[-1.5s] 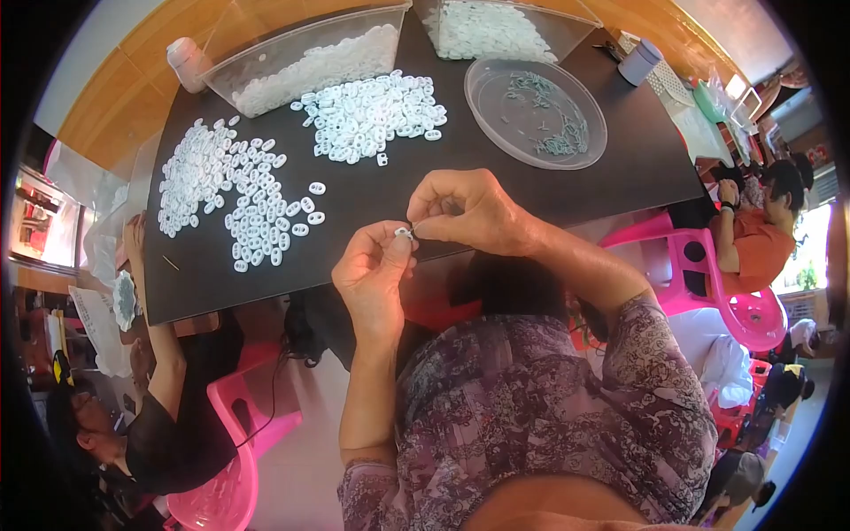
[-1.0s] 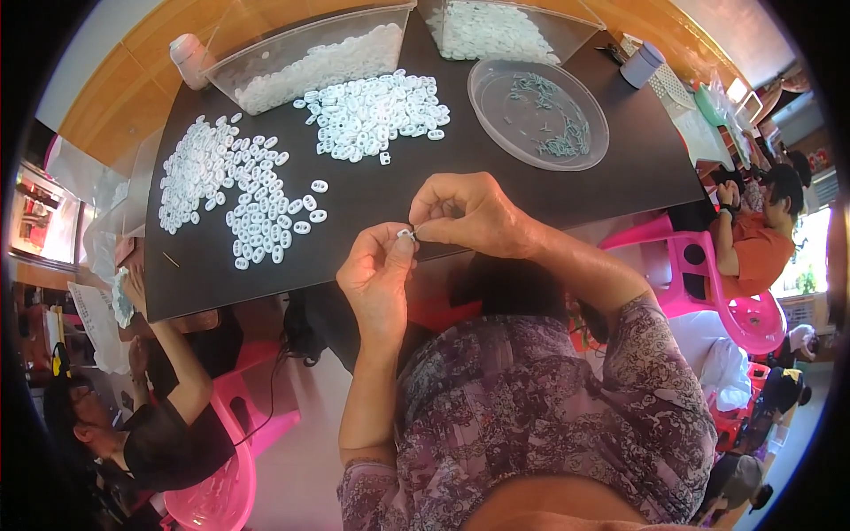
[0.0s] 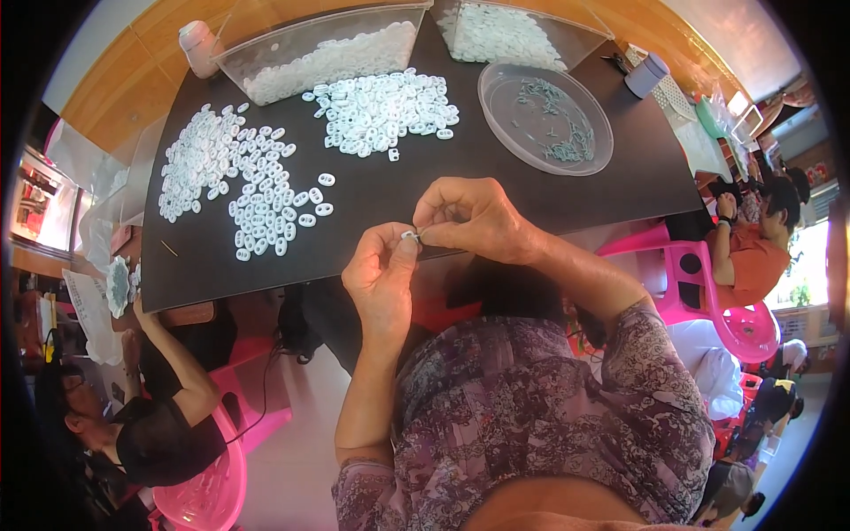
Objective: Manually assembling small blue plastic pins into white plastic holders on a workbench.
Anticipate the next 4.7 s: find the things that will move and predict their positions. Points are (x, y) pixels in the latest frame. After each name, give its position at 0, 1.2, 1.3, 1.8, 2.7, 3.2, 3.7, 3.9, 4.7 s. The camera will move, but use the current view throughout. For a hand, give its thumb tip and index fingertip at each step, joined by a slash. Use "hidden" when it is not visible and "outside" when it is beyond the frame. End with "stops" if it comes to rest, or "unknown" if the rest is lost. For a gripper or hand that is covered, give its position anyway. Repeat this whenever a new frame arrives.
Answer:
small white plastic holder: (409, 236) (407, 238) (407, 238) (406, 239) (409, 238) (403, 241) (397, 239) (388, 234) (388, 235)
small blue plastic pin: (418, 235) (415, 236) (415, 236) (417, 236) (420, 236) (411, 239) (402, 236) (395, 233) (394, 232)

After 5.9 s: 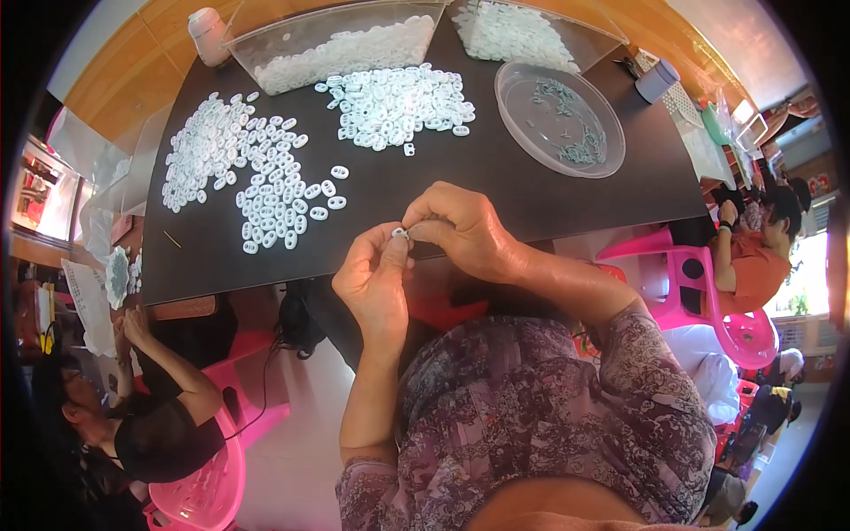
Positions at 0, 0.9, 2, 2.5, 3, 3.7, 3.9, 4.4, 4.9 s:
left hand: (400, 236)/(401, 226) (401, 238)/(401, 231) (404, 245)/(404, 242) (408, 247)/(405, 243) (402, 241)/(401, 238) (395, 237)/(396, 230) (396, 238)/(397, 230) (400, 240)/(404, 233) (394, 237)/(397, 232)

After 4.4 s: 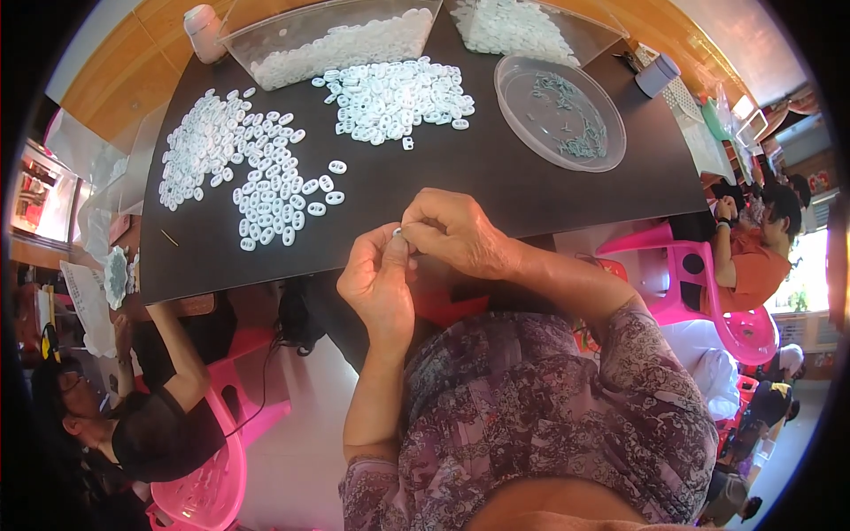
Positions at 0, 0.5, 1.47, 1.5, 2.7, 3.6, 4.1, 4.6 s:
small white plastic holder: (397, 232) (393, 229) (389, 227) (389, 227) (387, 226) (415, 229) (411, 231) (411, 236)
small blue plastic pin: hidden hidden (396, 222) (398, 221) (393, 220) (418, 223) (414, 226) hidden
white oval plastic cover: (461, 123) (461, 123) (461, 123) (461, 123) (443, 152) (418, 209) (414, 215) (412, 226)
left hand: (399, 236)/(403, 229) (393, 233)/(395, 228) (387, 227)/(390, 223) (388, 227)/(390, 222) (379, 221)/(386, 219) (412, 230)/(409, 220) (410, 233)/(400, 216) (411, 234)/(406, 213)
right hand: (411, 232)/(413, 229) (413, 224)/(412, 217) (450, 163)/(448, 154) (457, 153)/(455, 145) (449, 156)/(449, 146) (431, 207)/(423, 201) (427, 212)/(420, 206) (423, 225)/(416, 220)

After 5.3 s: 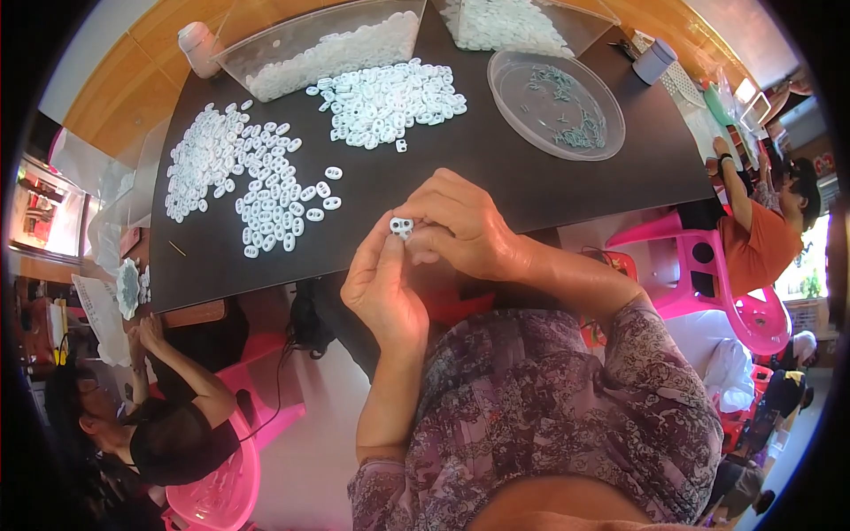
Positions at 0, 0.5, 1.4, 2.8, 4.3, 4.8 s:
small white plastic holder: (402, 235) (400, 241) (401, 244) hidden (422, 213) (431, 220)
small white plastic holder: (401, 146) (401, 146) (401, 146) hidden (426, 212) (436, 220)
left hand: (391, 235)/(389, 213) (395, 246)/(388, 221) (392, 250)/(393, 230) (400, 162)/(403, 156) (421, 209)/(425, 202) (432, 222)/(427, 209)
right hand: (417, 235)/(402, 214) (417, 243)/(403, 222) (413, 245)/(407, 226) (537, 91)/(534, 85) (539, 111)/(535, 106) (496, 168)/(489, 154)

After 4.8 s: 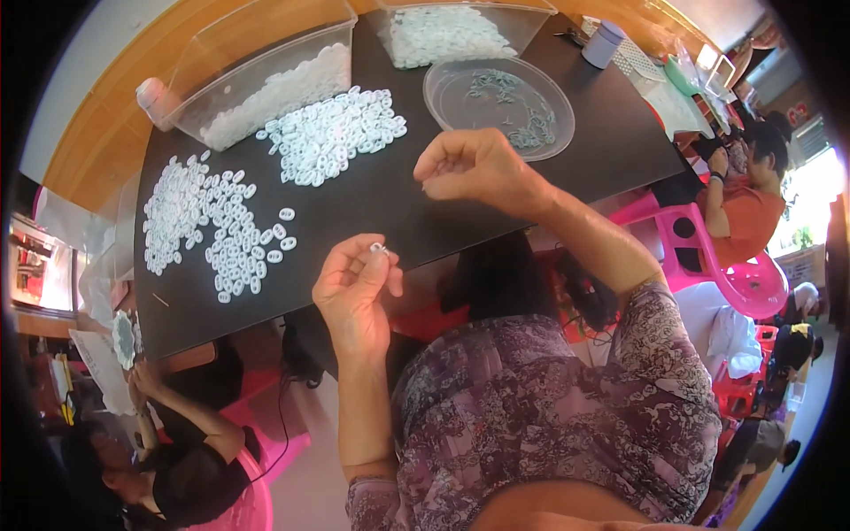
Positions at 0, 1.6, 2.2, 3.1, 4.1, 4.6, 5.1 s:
small white plastic holder: (379, 248) (363, 265) (359, 265) (341, 249) stops
small blue plastic pin: (422, 186) (370, 259) (368, 260) (352, 242) stops
white oval plastic cover: hidden hidden hidden hidden (370, 169) (375, 171) (378, 185)
left hand: (379, 250)/(374, 237) (370, 265)/(371, 258) (367, 267)/(364, 256) (343, 249)/(342, 241) stops
right hand: (435, 186)/(427, 174) (379, 261)/(374, 253) (377, 262)/(381, 259) (372, 151)/(353, 150) (384, 167)/(371, 156) (385, 172)/(374, 162) (388, 187)/(379, 178)

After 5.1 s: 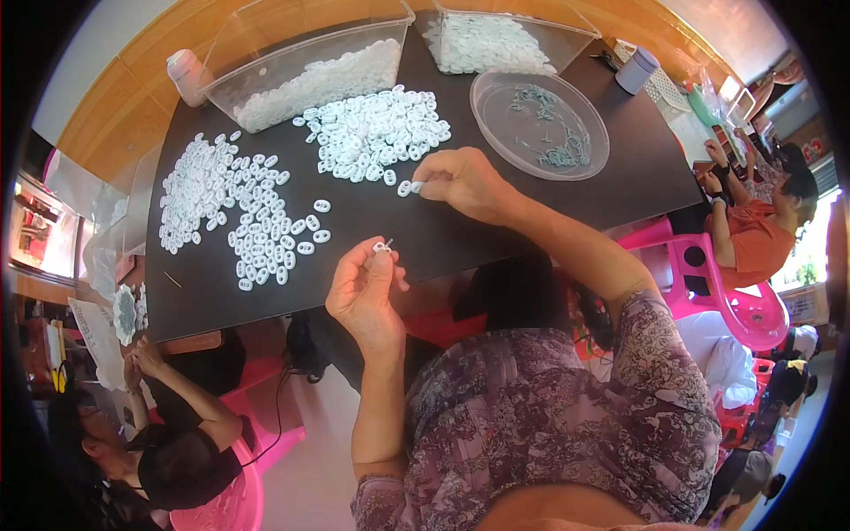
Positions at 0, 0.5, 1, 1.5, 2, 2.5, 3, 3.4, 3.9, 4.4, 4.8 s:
small white plastic holder: (381, 248) (387, 249) (391, 254) (396, 256) (401, 258) (406, 258) (407, 257) (405, 256) (410, 261) (405, 264) (402, 266)
small blue plastic pin: (389, 243) (395, 244) (398, 247) (404, 249) (405, 254) hidden hidden hidden hidden hidden hidden
white oval plastic cover: (417, 187) (413, 214) (410, 228) (408, 235) (403, 245) (404, 249) (405, 248) (402, 247) (407, 254) (404, 257) (400, 260)
left hand: (382, 250)/(379, 239) (387, 253)/(381, 236) (393, 256)/(386, 241) (399, 256)/(391, 244) (404, 258)/(397, 249) (406, 258)/(392, 236) (407, 255)/(396, 235) (398, 253)/(392, 236) (402, 264)/(398, 246) (396, 268)/(391, 248) (389, 269)/(390, 251)
right hand: (427, 190)/(419, 180) (420, 214)/(405, 205) (414, 227)/(401, 227) (416, 231)/(407, 228) (413, 241)/(408, 237) (416, 245)/(409, 240) (419, 243)/(413, 242) (421, 254)/(404, 239) (422, 265)/(408, 244) (415, 271)/(400, 246) (410, 270)/(405, 248)

